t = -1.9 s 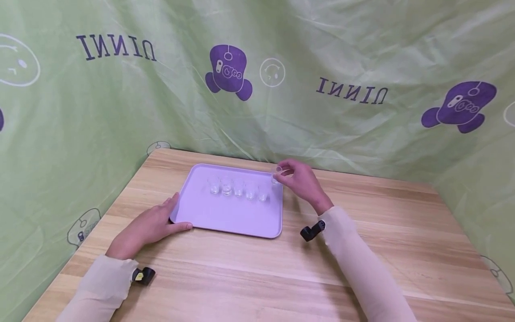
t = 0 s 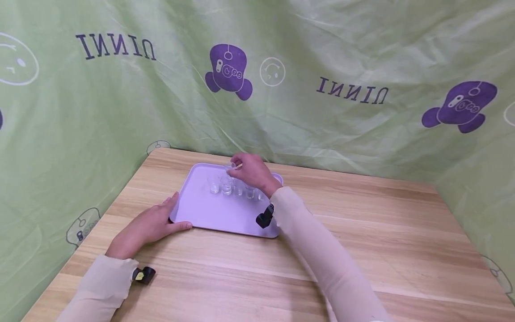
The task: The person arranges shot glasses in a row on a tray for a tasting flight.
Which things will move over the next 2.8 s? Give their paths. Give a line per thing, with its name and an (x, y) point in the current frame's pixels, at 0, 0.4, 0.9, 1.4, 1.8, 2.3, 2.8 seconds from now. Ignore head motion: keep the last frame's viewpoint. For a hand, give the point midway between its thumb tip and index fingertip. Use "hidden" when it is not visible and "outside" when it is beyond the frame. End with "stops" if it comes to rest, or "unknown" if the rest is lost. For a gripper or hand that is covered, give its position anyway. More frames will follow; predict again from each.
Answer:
clear shot glass: (231, 171) (224, 172) (215, 172) (207, 173) (202, 179) (202, 185) (202, 185)
right hand: (228, 167) (221, 167) (212, 168) (203, 169) (198, 175) (198, 181) (200, 180)

